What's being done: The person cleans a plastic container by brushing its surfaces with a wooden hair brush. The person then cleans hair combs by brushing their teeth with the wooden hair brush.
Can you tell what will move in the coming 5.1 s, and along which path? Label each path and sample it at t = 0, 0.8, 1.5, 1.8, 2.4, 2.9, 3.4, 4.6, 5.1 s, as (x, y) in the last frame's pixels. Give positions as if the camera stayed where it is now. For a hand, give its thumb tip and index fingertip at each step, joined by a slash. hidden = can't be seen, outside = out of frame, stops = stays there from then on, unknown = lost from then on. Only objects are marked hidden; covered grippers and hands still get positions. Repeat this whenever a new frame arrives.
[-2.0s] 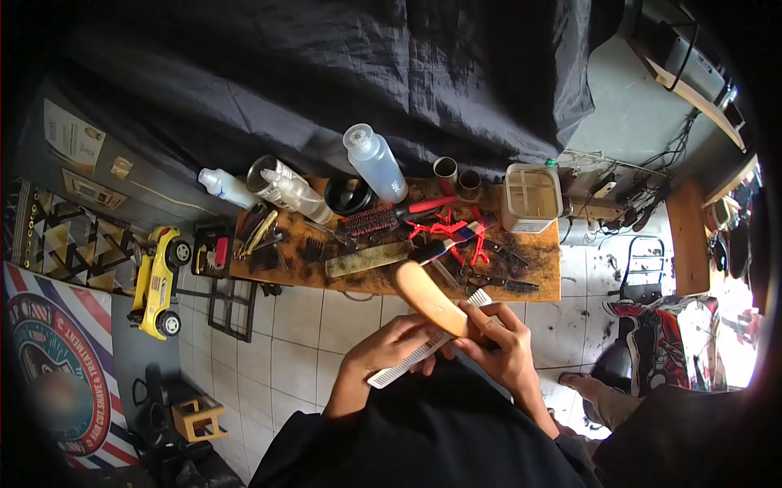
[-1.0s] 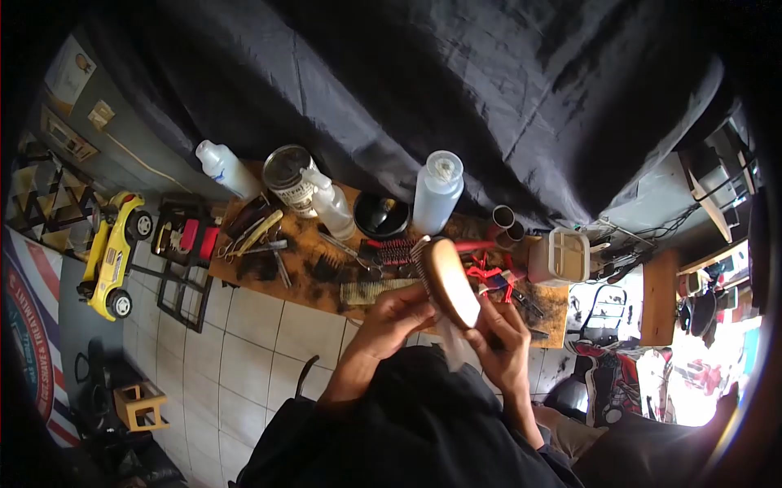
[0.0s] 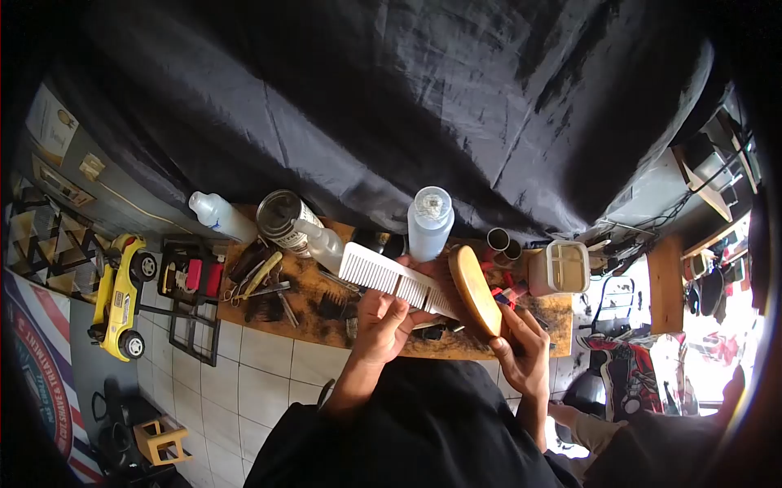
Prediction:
wooden hair brush: (474, 293) (555, 268) (517, 253) (518, 250) (513, 253) (483, 272) (497, 300) (503, 330) (492, 331)
white hair comb: (401, 283) (486, 327) (492, 322) (477, 295) (488, 321) (486, 311) (454, 290) (470, 290) (481, 291)
left hand: (404, 300)/(406, 258) (484, 364)/(475, 311) (489, 319)/(494, 304) (472, 308)/(474, 303) (489, 309)/(488, 309) (478, 307)/(480, 298) (442, 301)/(447, 292) (456, 309)/(465, 296) (477, 312)/(478, 298)
right hand: (490, 339)/(502, 304) (517, 305)/(524, 287) (526, 287)/(527, 255) (522, 296)/(528, 258) (526, 303)/(526, 268) (509, 315)/(513, 277) (517, 334)/(521, 300) (528, 350)/(523, 319) (521, 353)/(512, 323)

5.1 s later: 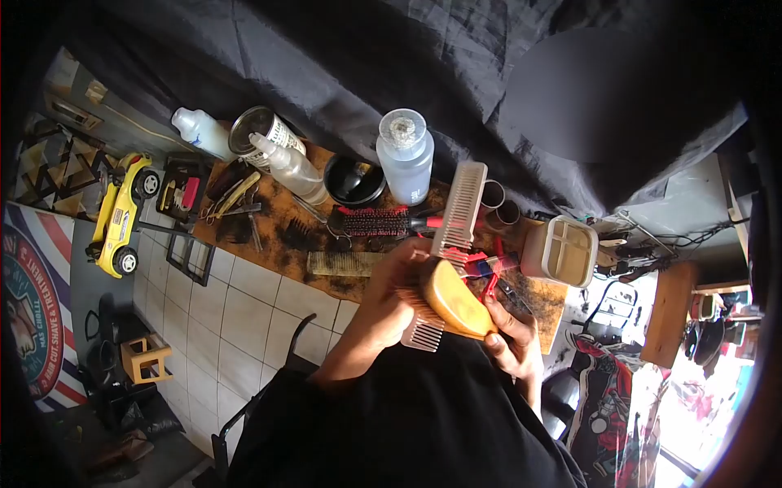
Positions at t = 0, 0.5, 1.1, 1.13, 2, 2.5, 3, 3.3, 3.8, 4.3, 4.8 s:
wooden hair brush: (457, 303) (437, 307) (435, 340) (438, 337) (488, 316) (493, 308) (494, 306) (486, 298) (518, 274) (520, 284) (514, 299)
white hair comb: (450, 250) (449, 252) (455, 265) (447, 261) (426, 263) (434, 260) (435, 266) (471, 292) (476, 308) (473, 309) (476, 272)
left hand: (439, 275)/(445, 258) (437, 255)/(440, 255) (446, 269)/(451, 265) (438, 264)/(444, 260) (419, 270)/(418, 265) (427, 272)/(424, 266) (423, 280)/(428, 259) (457, 305)/(460, 272) (471, 310)/(469, 297) (469, 311)/(467, 299) (459, 298)/(461, 278)
right hand: (484, 340)/(484, 300) (472, 345)/(467, 301) (476, 364)/(467, 324) (481, 361)/(472, 324) (499, 360)/(502, 312) (505, 351)/(515, 305) (508, 349)/(525, 301) (499, 341)/(526, 287) (504, 328)/(535, 281) (496, 338)/(524, 288) (489, 352)/(519, 301)

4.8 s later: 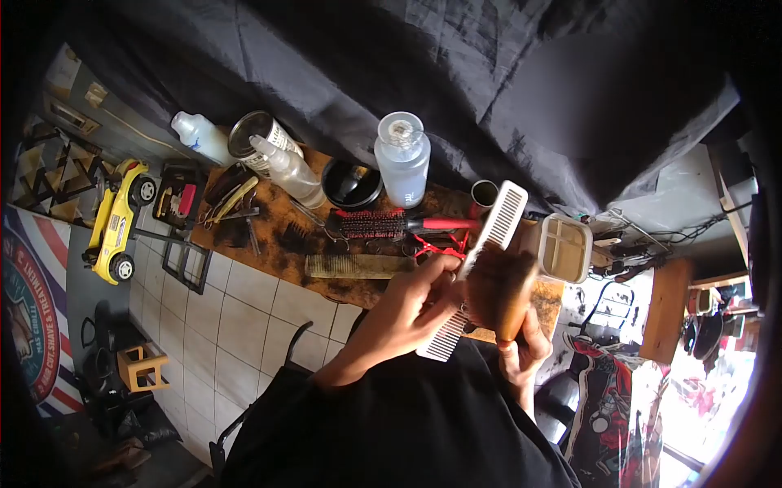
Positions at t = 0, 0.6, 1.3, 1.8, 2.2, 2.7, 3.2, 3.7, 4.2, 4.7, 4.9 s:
wooden hair brush: (511, 295) (501, 278) (458, 301) (480, 324) (478, 342) (459, 356) (590, 238) (560, 212) (485, 258) (431, 329) (540, 223)
white hair comb: (473, 268) (469, 272) (467, 248) (470, 259) (460, 256) (457, 244) (479, 280) (451, 270) (440, 265) (430, 249) (435, 265)
left hand: (457, 294)/(459, 274) (458, 276)/(459, 265) (454, 270)/(448, 247) (456, 260)/(456, 258) (447, 256)/(451, 260) (431, 227)/(475, 232) (458, 268)/(490, 271) (427, 265)/(459, 255) (412, 256)/(449, 252) (401, 236)/(440, 238) (406, 249)/(443, 248)
right hand: (489, 348)/(516, 297) (490, 332)/(517, 285) (475, 350)/(490, 303) (486, 370)/(494, 319) (493, 373)/(493, 334) (486, 380)/(488, 341) (572, 298)/(593, 267) (551, 283)/(575, 247) (507, 313)/(529, 275) (472, 356)/(475, 324) (534, 289)/(556, 255)

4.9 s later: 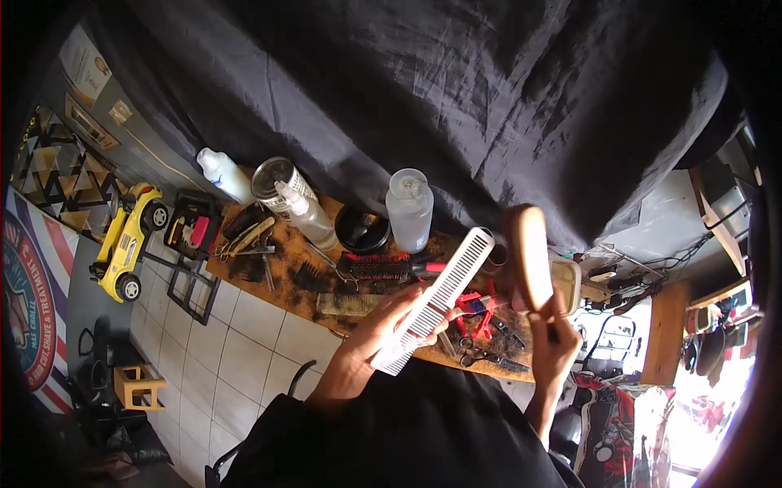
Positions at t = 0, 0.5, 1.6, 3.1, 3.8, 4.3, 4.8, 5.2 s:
wooden hair brush: (530, 262) (460, 319) (411, 384) (510, 263) (529, 272) (476, 284) (425, 347) (420, 390)
left hand: (411, 287)/(443, 287) (413, 290)/(439, 286) (419, 298)/(447, 303) (407, 300)/(433, 289) (421, 292)/(445, 279) (407, 289)/(452, 296) (414, 276)/(458, 277) (418, 273)/(459, 278)
right hand: (526, 321)/(545, 290) (484, 359)/(498, 324) (467, 387)/(472, 353) (505, 326)/(527, 293) (520, 330)/(542, 296) (487, 339)/(504, 302) (468, 379)/(470, 341) (469, 400)/(466, 367)

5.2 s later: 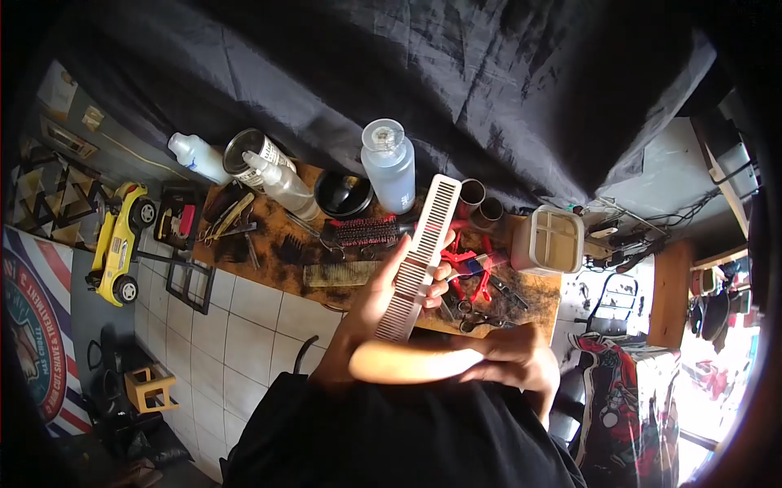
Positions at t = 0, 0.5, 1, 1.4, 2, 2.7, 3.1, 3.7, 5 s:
wooden hair brush: (415, 364) (487, 248) (499, 227) (532, 236) (571, 233) (431, 253) (404, 278) (418, 297) (530, 234)
white hair comb: (418, 260) (425, 294) (425, 286) (401, 240) (450, 305) (460, 303) (441, 293) (408, 324) (469, 250)
left hand: (402, 233)/(450, 237) (421, 260)/(463, 271) (410, 259)/(451, 267) (394, 248)/(395, 221) (397, 326)/(417, 306) (433, 343)/(462, 304) (420, 271)/(455, 277) (388, 311)/(454, 310) (459, 283)/(465, 258)
right hand: (470, 372)/(464, 335) (502, 314)/(520, 272) (505, 293)/(528, 256) (493, 305)/(511, 270) (512, 281)/(532, 262) (462, 313)/(485, 267) (454, 321)/(464, 279) (459, 339)/(468, 291) (501, 312)/(498, 295)

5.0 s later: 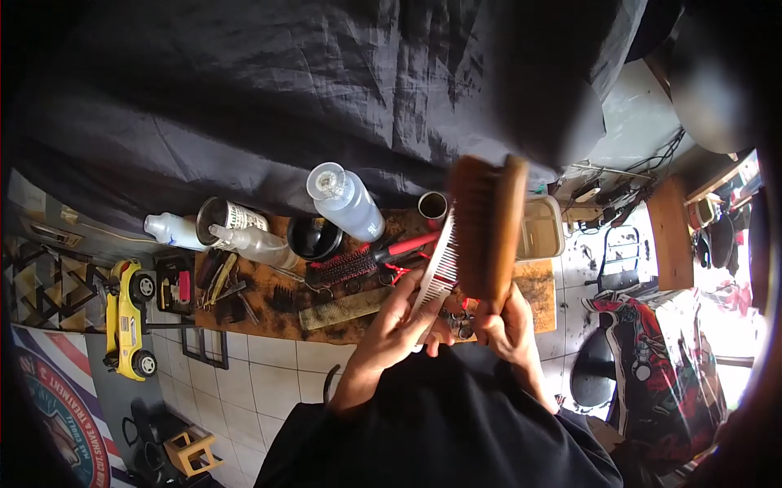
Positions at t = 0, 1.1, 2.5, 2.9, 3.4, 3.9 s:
wooden hair brush: (499, 234) (417, 282) (446, 292) (433, 289) (430, 310) (439, 294)
white hair comb: (440, 266) (432, 271) (404, 270) (400, 275) (417, 305) (415, 316)
left hand: (438, 302)/(440, 274) (409, 332)/(421, 303) (402, 301)/(402, 302) (388, 308)/(393, 315) (397, 326)/(402, 336) (409, 329)/(410, 338)
right hand: (484, 321)/(482, 301) (447, 323)/(465, 314) (460, 318)/(476, 290) (451, 316)/(476, 302) (449, 333)/(469, 315) (458, 318)/(462, 304)

